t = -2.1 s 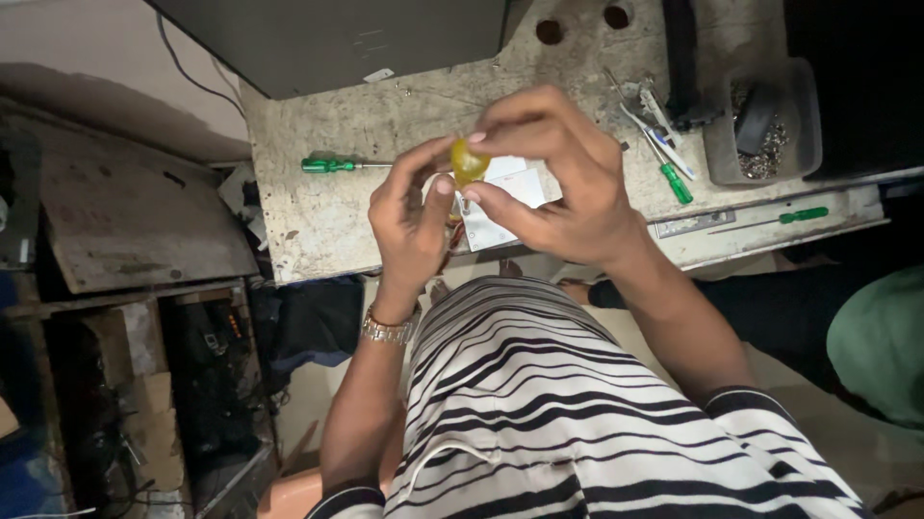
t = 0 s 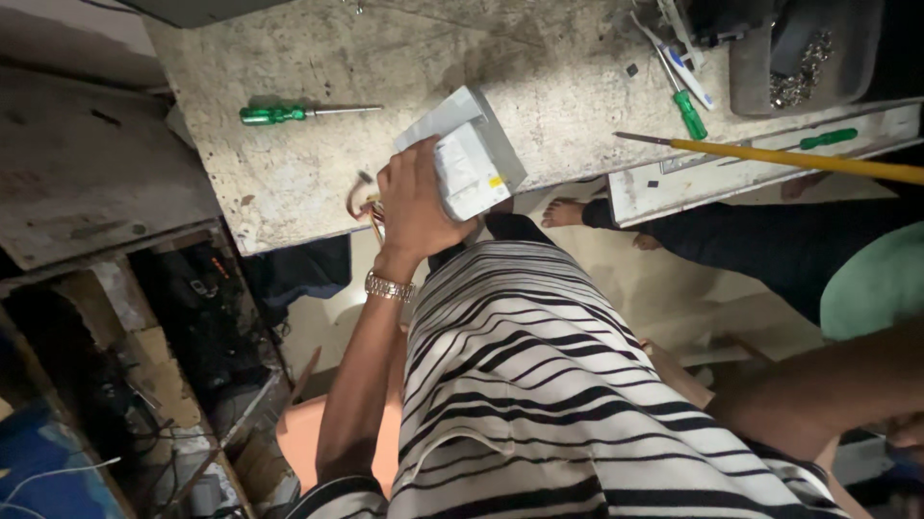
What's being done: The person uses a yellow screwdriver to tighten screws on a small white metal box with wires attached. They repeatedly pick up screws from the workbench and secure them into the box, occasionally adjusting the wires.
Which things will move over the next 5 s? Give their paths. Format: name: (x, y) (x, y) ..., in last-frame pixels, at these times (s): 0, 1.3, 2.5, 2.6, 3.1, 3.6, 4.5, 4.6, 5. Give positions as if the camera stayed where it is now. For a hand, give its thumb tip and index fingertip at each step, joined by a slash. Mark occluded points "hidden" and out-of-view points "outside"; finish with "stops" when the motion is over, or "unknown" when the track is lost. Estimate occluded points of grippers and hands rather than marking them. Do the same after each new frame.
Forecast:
long yellow screwdriver: (823, 163) (736, 165) (726, 158) (728, 159) (750, 157) (749, 142) (758, 138) stops
left hand: (473, 213)/(431, 138) (502, 209)/(458, 121) (504, 206)/(465, 121) (507, 201)/(479, 127) (502, 167)/(498, 156) (469, 170)/(466, 161) (472, 182)/(470, 175) (471, 188)/(468, 179) (475, 189)/(431, 151)
right hand: outside (916, 193)/(874, 167) (897, 177)/(887, 132) (902, 179)/(891, 132) outside/(912, 154) outside (881, 126)/(889, 113) (875, 107)/(883, 101) (887, 111)/(890, 101)

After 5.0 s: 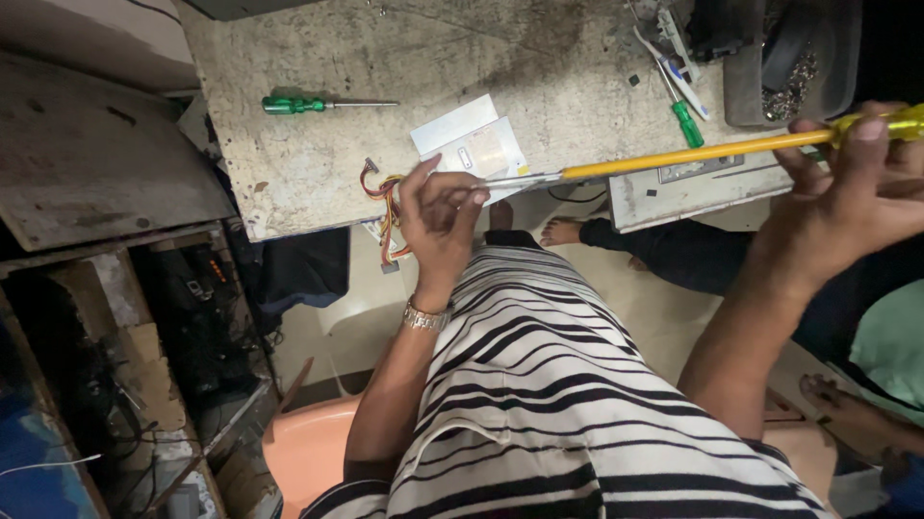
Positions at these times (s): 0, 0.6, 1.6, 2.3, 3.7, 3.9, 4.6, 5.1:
long yellow screwdriver: (751, 146) (742, 168) (719, 171) (660, 156) (579, 122) (590, 111) stops
left hand: (481, 194)/(441, 155) (533, 197)/(514, 133) (530, 192)/(517, 144) (528, 193)/(514, 142) (567, 139)/(576, 91) (582, 145)/(570, 90) (584, 134)/(570, 87) (587, 136)/(576, 87)
right hand: (868, 128)/(870, 121) (784, 162)/(889, 161) (739, 172)/(918, 209) (656, 149)/(820, 170) (588, 148)/(597, 100) (570, 135)/(625, 67) (594, 123)/(617, 74) (587, 101)/(613, 57)

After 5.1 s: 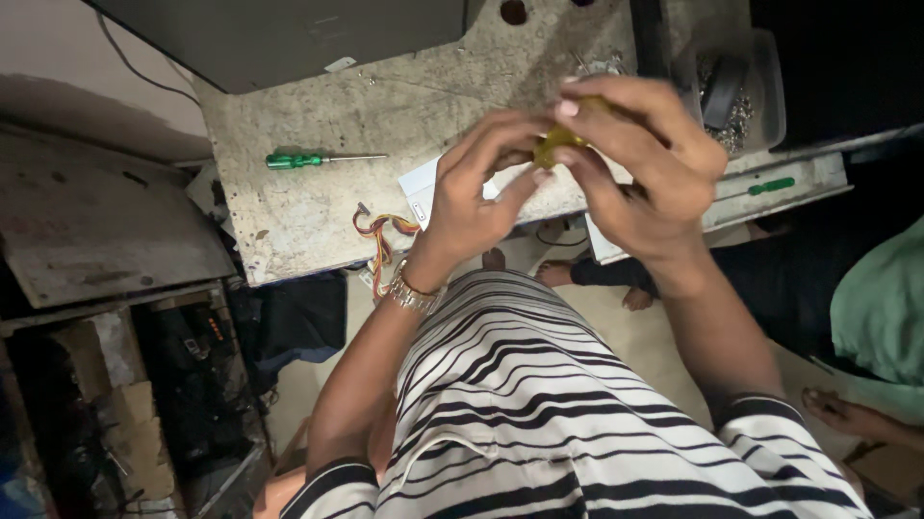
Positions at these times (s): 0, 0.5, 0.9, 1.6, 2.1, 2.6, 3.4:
long yellow screwdriver: (552, 148) (546, 149) (547, 151) (544, 159) (551, 161) (544, 167) (541, 173)
left hand: (554, 175)/(539, 134) (554, 172)/(535, 135) (549, 175)/(538, 133) (546, 180)/(531, 144) (551, 179)/(543, 146) (544, 190)/(531, 149) (556, 189)/(533, 163)
right hand: (545, 142)/(561, 104) (551, 165)/(546, 116) (541, 156)/(541, 105) (544, 162)/(568, 127) (557, 178)/(579, 142) (546, 177)/(578, 137) (543, 171)/(552, 145)

